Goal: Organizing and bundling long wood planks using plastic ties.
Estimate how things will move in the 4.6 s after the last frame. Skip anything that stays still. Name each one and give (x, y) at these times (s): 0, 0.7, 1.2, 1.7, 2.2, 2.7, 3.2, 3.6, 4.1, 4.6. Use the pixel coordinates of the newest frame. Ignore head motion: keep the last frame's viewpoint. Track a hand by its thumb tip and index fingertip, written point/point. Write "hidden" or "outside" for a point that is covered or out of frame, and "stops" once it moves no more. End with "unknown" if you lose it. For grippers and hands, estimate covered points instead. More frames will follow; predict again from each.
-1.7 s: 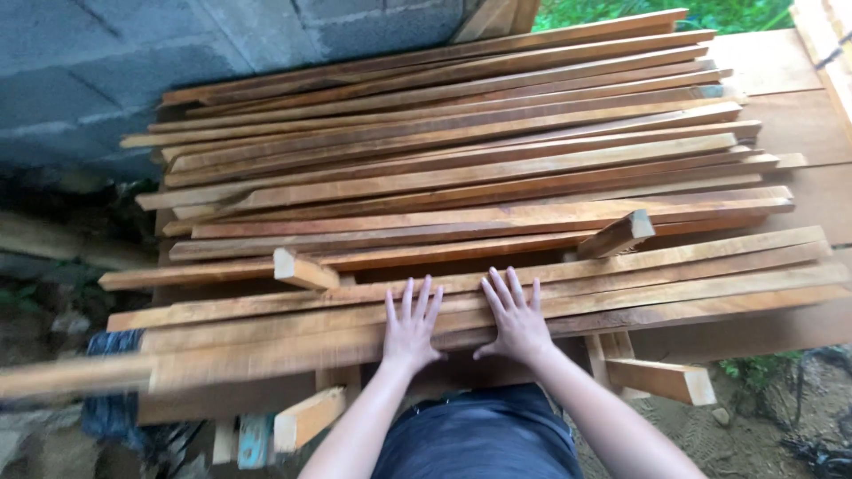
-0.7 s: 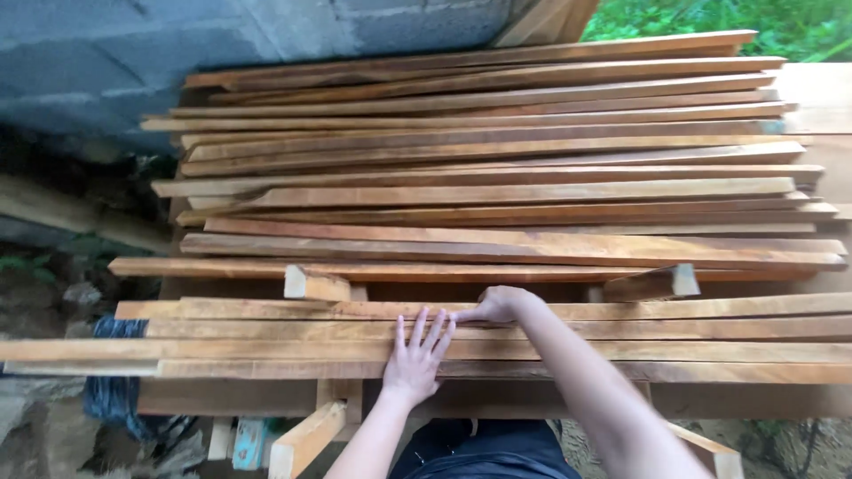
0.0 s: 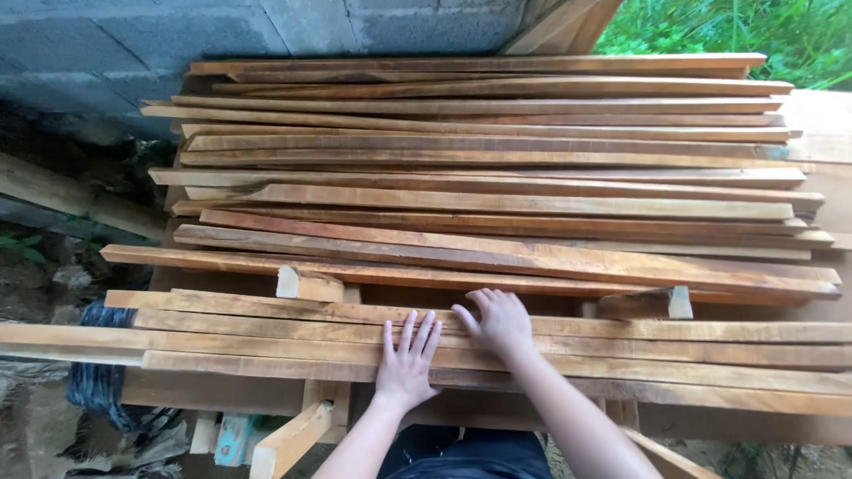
stack of long wood planks: (459, 349) (467, 351) (447, 360) (445, 366) (441, 357) (435, 357) (473, 354) (470, 356) (470, 357) (423, 361)
left hand: (441, 392)/(436, 323) (439, 397)/(441, 321) (459, 400)/(427, 331) (397, 375)/(418, 375) (394, 365)/(412, 375) (397, 363)/(406, 379) (445, 409)/(442, 336) (437, 392)/(441, 327) (450, 400)/(440, 326) (416, 384)/(400, 358)
right hand: (452, 311)/(473, 297) (458, 371)/(488, 303) (449, 343)/(474, 312) (450, 335)/(467, 317) (448, 334)/(461, 313) (432, 336)/(454, 301) (466, 402)/(505, 337) (479, 406)/(497, 327) (472, 396)/(498, 325) (395, 354)/(378, 334)

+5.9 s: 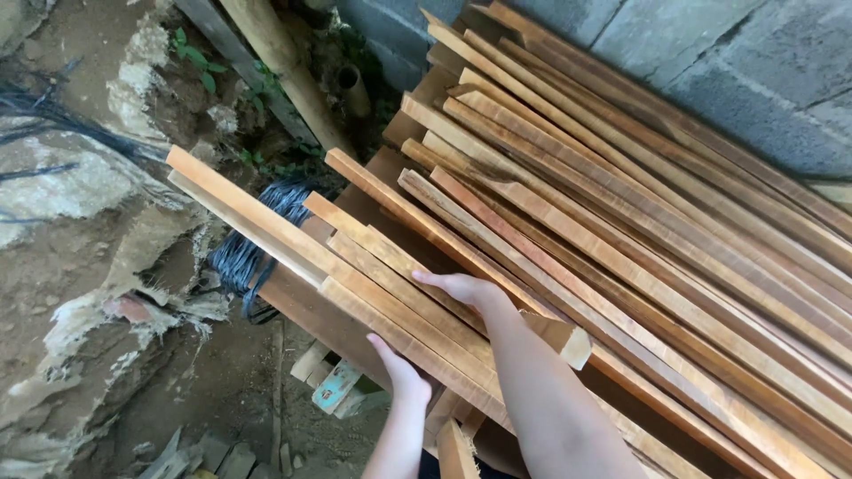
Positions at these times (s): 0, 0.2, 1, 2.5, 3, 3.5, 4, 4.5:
stack of long wood planks: (479, 370) (469, 361) (480, 371) (647, 476) outside (644, 477) (644, 478) (617, 451)
left hand: (368, 339)/(390, 328) (355, 331)/(376, 318) (397, 349)/(407, 342) outside/(631, 426) outside/(633, 435) outside/(648, 439) stops
right hand: (412, 278)/(438, 279) (401, 271)/(419, 280) (428, 282)/(460, 278) outside outside outside outside outside

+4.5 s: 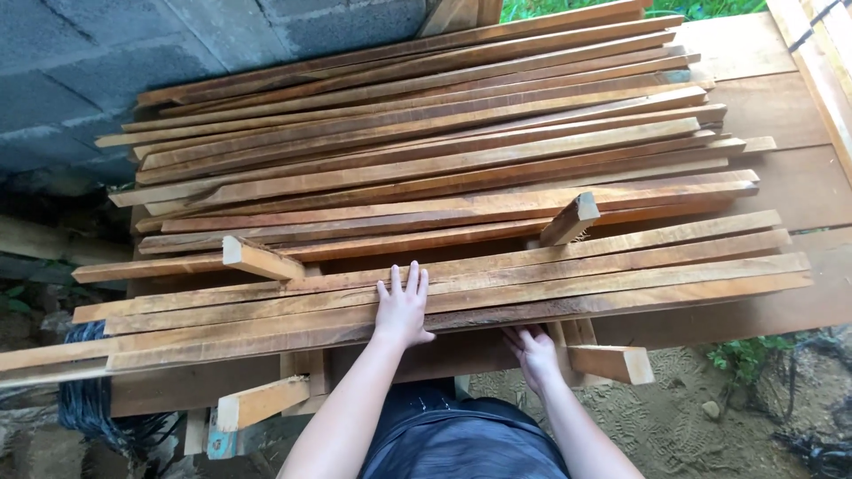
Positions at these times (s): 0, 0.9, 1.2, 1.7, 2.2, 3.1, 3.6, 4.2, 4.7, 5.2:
left hand: (431, 341)/(424, 269) (429, 340)/(422, 269) (430, 340)/(421, 269) (431, 340)/(423, 269) (431, 340)/(423, 269) (430, 336)/(423, 265) (431, 339)/(422, 268) (415, 344)/(422, 281) (439, 333)/(413, 267) (412, 258)/(399, 277)
right hand: (522, 327)/(520, 314) (491, 328)/(486, 324) (478, 331)/(471, 329) (475, 334)/(470, 332) (466, 335)/(459, 333) (477, 332)/(470, 330) (481, 328)/(472, 325) (473, 309)/(468, 317) (453, 281)/(460, 274) (432, 263)/(471, 265)

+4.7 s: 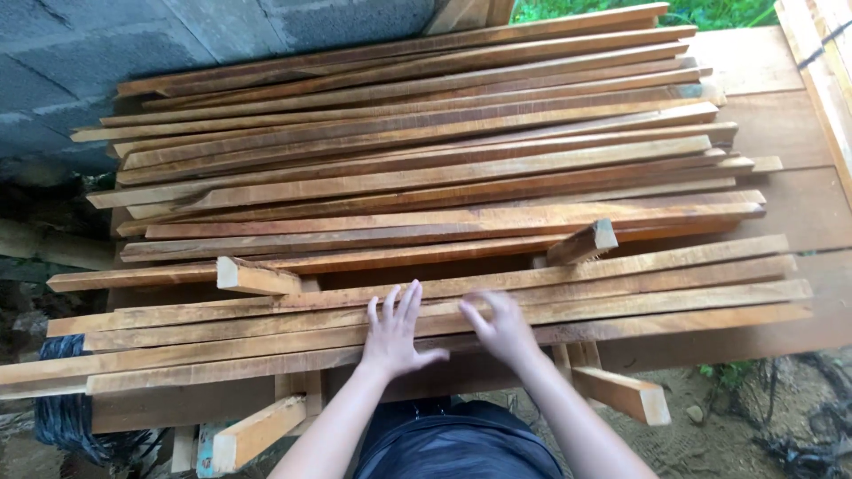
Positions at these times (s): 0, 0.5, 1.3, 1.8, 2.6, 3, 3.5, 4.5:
stack of long wood planks: (439, 315) (443, 322) (450, 348) (448, 346) (442, 338) stops
long narrow wood plank: (437, 287) (436, 295) (439, 321) (441, 322) (436, 317) stops
left hand: (443, 357)/(417, 288) (416, 276)/(400, 293) (417, 302)/(407, 326) (449, 320)/(419, 315) (448, 321)/(416, 309) stops
right hand: (460, 307)/(466, 297) (437, 284)/(475, 283) (442, 313)/(479, 312) (455, 311)/(480, 307) (453, 307)/(470, 315) (437, 308)/(452, 313) (433, 312)/(453, 316) (426, 308)/(435, 317)

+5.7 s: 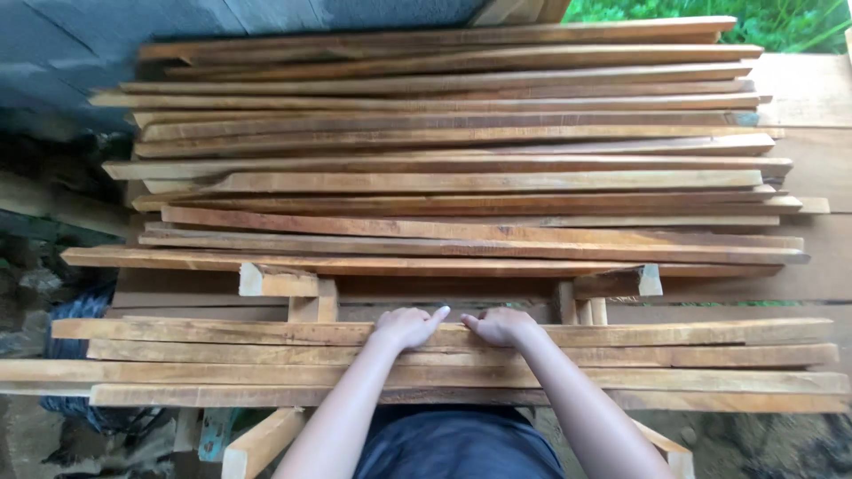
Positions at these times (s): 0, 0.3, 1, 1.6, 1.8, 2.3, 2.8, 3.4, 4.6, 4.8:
left hand: (450, 312)/(430, 338) (437, 312)/(415, 330) (434, 314)/(422, 324) (428, 355)/(415, 323) (430, 347)/(419, 325) (436, 346)/(424, 323) (438, 340)/(417, 325) (438, 344)/(419, 322) stops
right hand: (462, 317)/(479, 322) (471, 316)/(488, 327) (469, 315)/(487, 314) (478, 348)/(487, 325) (476, 347)/(488, 329) (469, 348)/(475, 325) (464, 347)/(471, 321) (462, 339)/(469, 316) (459, 335)/(481, 316) (458, 343)/(476, 324)

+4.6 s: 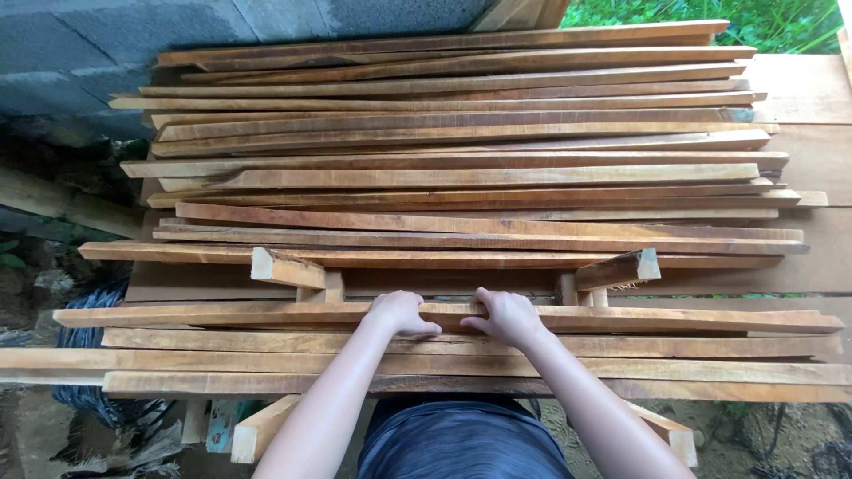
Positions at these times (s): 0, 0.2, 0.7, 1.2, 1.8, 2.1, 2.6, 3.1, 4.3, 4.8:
left hand: (439, 333)/(419, 310) (442, 336)/(420, 313) (447, 354)/(415, 327) (426, 298)/(409, 316) (416, 304)/(410, 316) (434, 307)/(421, 324) (438, 308)/(424, 321) (439, 312)/(425, 321) (446, 342)/(420, 303) (464, 296)/(438, 318)
right hand: (461, 323)/(482, 306) (460, 330)/(478, 312) (458, 331)/(466, 315) (458, 303)/(480, 313) (465, 301)/(480, 314) (460, 331)/(473, 316) (460, 329)/(466, 309) (458, 329)/(465, 307) (466, 330)/(481, 308) (472, 322)/(480, 301)

